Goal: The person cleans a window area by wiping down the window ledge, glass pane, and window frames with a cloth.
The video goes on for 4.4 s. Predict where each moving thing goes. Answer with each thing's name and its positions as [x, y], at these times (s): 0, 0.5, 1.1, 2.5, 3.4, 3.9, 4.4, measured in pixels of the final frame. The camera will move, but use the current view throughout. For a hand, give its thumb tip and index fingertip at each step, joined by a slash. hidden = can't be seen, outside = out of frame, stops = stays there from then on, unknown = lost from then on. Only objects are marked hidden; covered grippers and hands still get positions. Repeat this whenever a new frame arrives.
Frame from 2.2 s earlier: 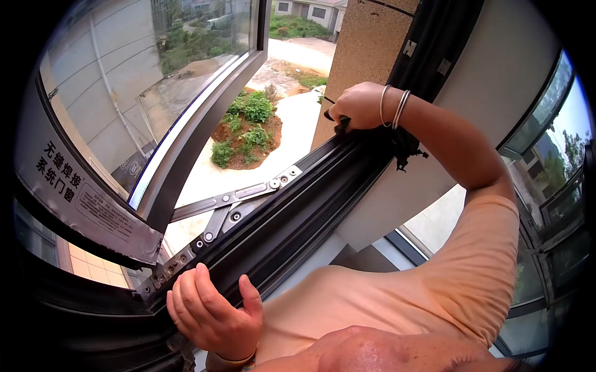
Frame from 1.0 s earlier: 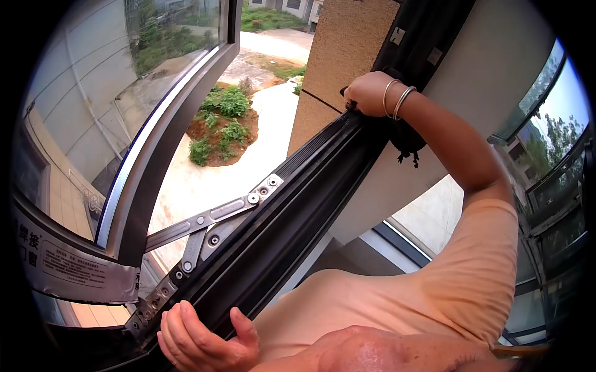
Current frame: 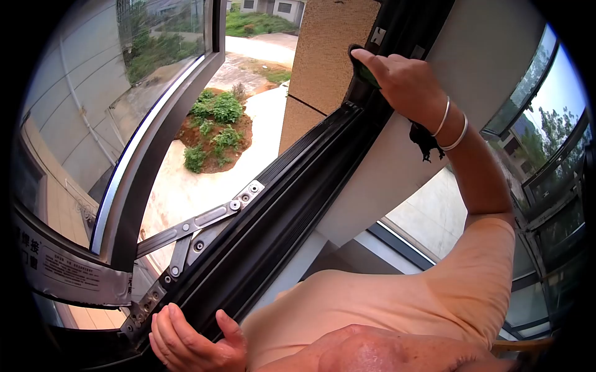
dark green cleaning cloth: [410, 116] [368, 147] [353, 160] [383, 134] [232, 79] [179, 211] [250, 102]
left hand: [211, 313]/[166, 303] [211, 306]/[166, 301] [207, 308]/[169, 302] [203, 322]/[176, 321] stops
right hand: [381, 71]/[359, 55] [354, 122]/[337, 116] [342, 135]/[322, 127] [361, 90]/[360, 86] [223, 57]/[211, 47] [162, 186]/[135, 177] [215, 69]/[205, 61]

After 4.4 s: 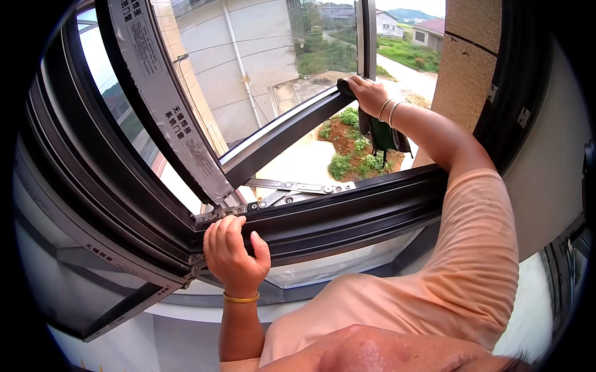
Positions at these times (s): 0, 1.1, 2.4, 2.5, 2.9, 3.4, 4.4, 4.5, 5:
dark green cleaning cloth: [380, 128] [262, 176] [244, 156] [240, 167] [294, 166] [260, 175] [383, 111] [391, 106] [374, 91]
right hand: [358, 92]/[351, 84] [261, 167]/[239, 157] [248, 171]/[239, 153] [246, 174]/[233, 159] [264, 144]/[252, 143] [266, 156]/[241, 151] [373, 95]/[370, 94] [379, 90]/[377, 89] [382, 52]/[380, 41]

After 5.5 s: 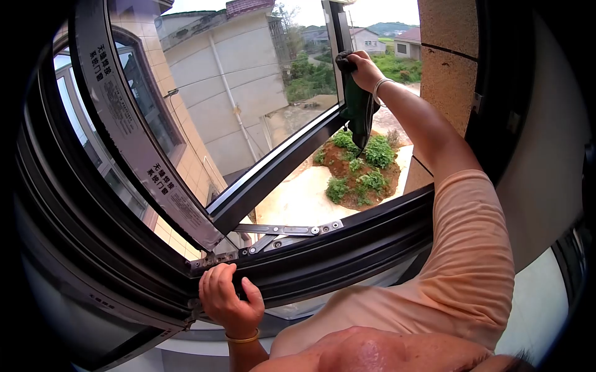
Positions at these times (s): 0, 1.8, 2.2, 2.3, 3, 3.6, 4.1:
dark green cleaning cloth: [358, 102] hidden hidden [376, 51] [398, 101] [392, 126] [295, 44]
black-framed glass casement window sash: [233, 79] hidden [291, 33] [291, 33] [280, 27] [281, 37] [271, 54]

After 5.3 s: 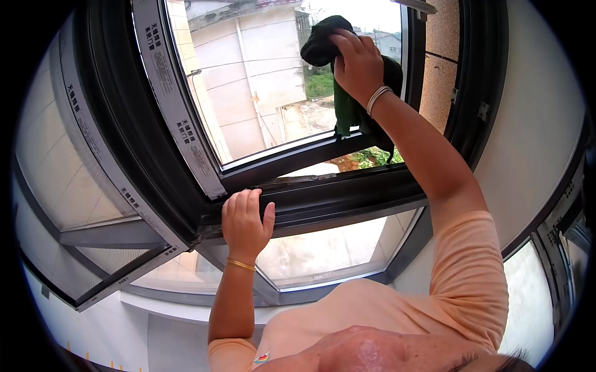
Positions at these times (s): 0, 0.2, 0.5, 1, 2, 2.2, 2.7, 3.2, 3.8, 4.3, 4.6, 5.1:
dark green cleaning cloth: [352, 84] [337, 113] [337, 118] [344, 95] [331, 122] [362, 80] [362, 85] [364, 87] [375, 100] stops
right hand: [334, 63]/[323, 48] [319, 94]/[305, 86] [321, 93]/[306, 83] [335, 63]/[338, 51] [322, 90]/[316, 70] [369, 35]/[382, 28] [354, 37]/[369, 29] [356, 37]/[370, 28] [358, 37]/[376, 22] [357, 34]/[369, 21] [355, 35]/[363, 22] [356, 33]/[370, 22]

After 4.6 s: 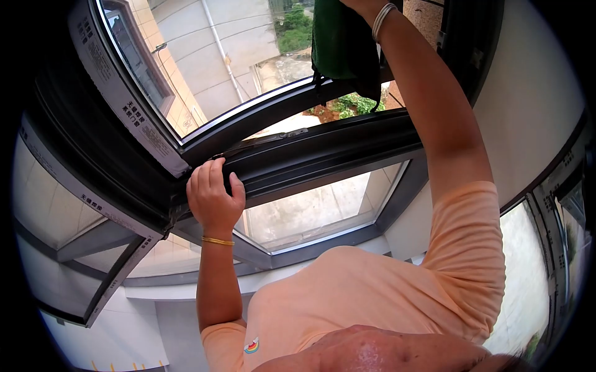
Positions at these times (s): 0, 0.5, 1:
dark green cleaning cloth: [345, 42] [342, 41] [306, 53]
right hand: outside outside [260, 36]/[256, 14]

